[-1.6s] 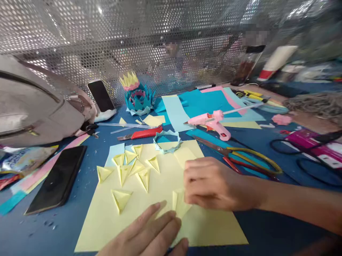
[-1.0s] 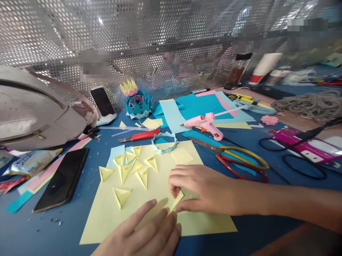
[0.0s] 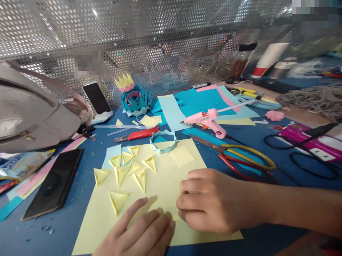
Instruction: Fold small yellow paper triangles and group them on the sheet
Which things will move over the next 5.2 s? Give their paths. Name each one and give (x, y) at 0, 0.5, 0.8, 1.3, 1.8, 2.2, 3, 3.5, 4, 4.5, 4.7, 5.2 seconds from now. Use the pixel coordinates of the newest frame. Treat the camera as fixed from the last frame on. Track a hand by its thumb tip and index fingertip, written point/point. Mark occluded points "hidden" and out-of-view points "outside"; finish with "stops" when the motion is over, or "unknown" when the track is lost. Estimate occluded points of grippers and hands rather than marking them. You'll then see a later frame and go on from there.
yellow paper triangle: (177, 220) (178, 221) (180, 218) (188, 209) (180, 211) (186, 208) (186, 207) (178, 203) (177, 206) (176, 198) stops
left hand: (163, 245)/(174, 225) (166, 246)/(174, 225) (169, 249)/(177, 225) (166, 235)/(177, 219) (168, 247)/(179, 218) outside/(177, 217) outside/(178, 221) outside/(179, 219) (177, 245)/(188, 227) (169, 225)/(177, 213) (171, 236)/(173, 208) (176, 247)/(172, 209)
right hand: (183, 209)/(194, 215) (187, 211)/(196, 216) (191, 220)/(201, 222) (207, 229)/(197, 225) (196, 245)/(181, 212) (213, 225)/(198, 202) (194, 209)/(190, 206) (177, 195)/(179, 197) (174, 201)/(175, 197) (175, 197)/(174, 188) (178, 198)/(171, 179) (176, 196)/(168, 181)

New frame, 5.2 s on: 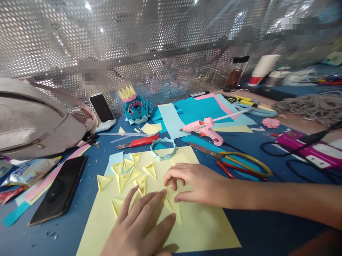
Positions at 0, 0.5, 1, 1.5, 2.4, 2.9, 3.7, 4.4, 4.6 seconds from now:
yellow paper triangle: (174, 205) (175, 206) (177, 208) (177, 208) (180, 214) (177, 210) (178, 211) stops
left hand: (174, 255)/(172, 216) (168, 242)/(166, 206) (169, 238)/(170, 211) (170, 234)/(174, 213) (168, 230)/(177, 211) (164, 225)/(172, 219) (158, 224)/(170, 215) (156, 227)/(169, 216) (155, 228)/(168, 217)
right hand: (175, 203)/(167, 188) (174, 193)/(176, 196) (178, 188)/(183, 194) (178, 183)/(187, 186) (179, 206)/(176, 204) (183, 210)/(186, 207) (178, 201)/(174, 200) (178, 196)/(179, 201) (178, 198)/(178, 198)

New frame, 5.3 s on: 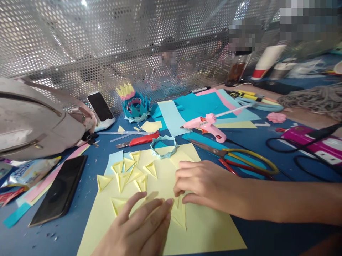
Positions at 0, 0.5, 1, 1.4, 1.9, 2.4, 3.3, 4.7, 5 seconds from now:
yellow paper triangle: (180, 213) (179, 213) (179, 213) (180, 213) (183, 213) (183, 218) (188, 218) (185, 213) (187, 225)
left hand: (160, 230)/(170, 217) (160, 229)/(171, 216) (155, 226)/(171, 215) (159, 227)/(172, 215) (182, 254)/(188, 231) (166, 234)/(177, 212) outside/(179, 210) outside/(183, 224) (182, 229)/(173, 219)
right hand: (180, 200)/(180, 197) (181, 196)/(180, 201) (184, 190)/(191, 202) (182, 203)/(182, 189) (182, 194)/(176, 194) (187, 210)/(184, 213) (192, 222)/(189, 213) (188, 204)/(188, 200) (192, 213)/(192, 209)

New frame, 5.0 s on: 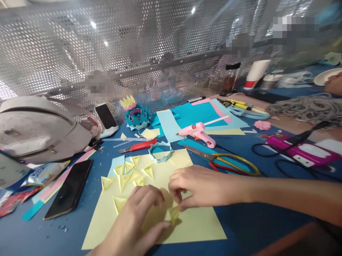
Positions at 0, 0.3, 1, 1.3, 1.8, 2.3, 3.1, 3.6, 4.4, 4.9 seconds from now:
yellow paper triangle: (174, 213) (166, 203) (162, 203) (160, 194) (155, 198) stops
left hand: (170, 218)/(164, 212) (166, 196)/(162, 211) (158, 193)/(150, 214) (155, 183)/(153, 194) (140, 167)/(138, 173) (131, 167)/(130, 185) (128, 181)/(122, 201) (128, 176)/(132, 190) (135, 214)/(132, 223) (153, 205)/(154, 195)
right hand: (182, 208)/(181, 204) (170, 210)/(170, 205) (164, 205)/(173, 209) (163, 199)/(168, 200) (164, 191)/(166, 198) (168, 199)/(164, 205) (168, 193)/(163, 198) (169, 197)/(166, 204) (168, 204)/(166, 208) (169, 202)/(169, 208)

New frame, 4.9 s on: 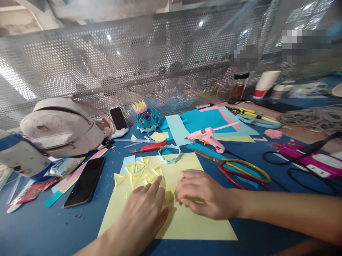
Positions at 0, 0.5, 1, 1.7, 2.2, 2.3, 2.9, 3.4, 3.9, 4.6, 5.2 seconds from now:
yellow paper triangle: (169, 197) (169, 197) (169, 197) (169, 197) (169, 197) (169, 197) (169, 197) (170, 194) (176, 196) (188, 201) (186, 210)
left hand: (164, 204)/(164, 194) (147, 188)/(143, 195) (132, 187)/(133, 194) (130, 173)/(129, 183) (141, 167)/(139, 169) (145, 170)/(144, 164) (143, 165)/(146, 160) (170, 196)/(168, 194) (171, 199)/(171, 198) (170, 155)/(173, 152) (146, 149)/(146, 149)
right hand: (182, 199)/(181, 206) (182, 200)/(182, 207) (183, 201)/(182, 207) (184, 203)/(184, 209) (185, 204)/(184, 210) (185, 205)/(185, 211) (184, 202)/(180, 205) (176, 198)/(178, 194) (180, 199)/(182, 198) (185, 202)/(184, 203) (184, 206)/(181, 204)

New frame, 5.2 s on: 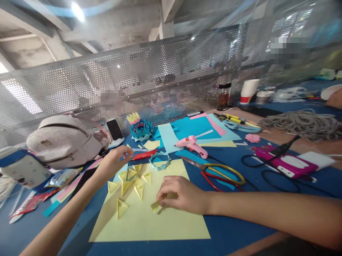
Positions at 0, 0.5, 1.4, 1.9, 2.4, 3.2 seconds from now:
yellow paper triangle: (157, 206) (150, 200) (150, 193) stops
yellow paper triangle: (112, 187) (111, 189) (114, 199) (114, 196) (112, 184) (115, 183)
left hand: (132, 157)/(133, 156) (109, 185)/(109, 185) (111, 193)/(110, 196) (111, 189)/(112, 191) (109, 178)/(110, 182) (112, 174)/(122, 173)
right hand: (159, 204)/(157, 204) (155, 194)/(154, 196) (156, 191)/(152, 188) (156, 190)/(153, 195) stops

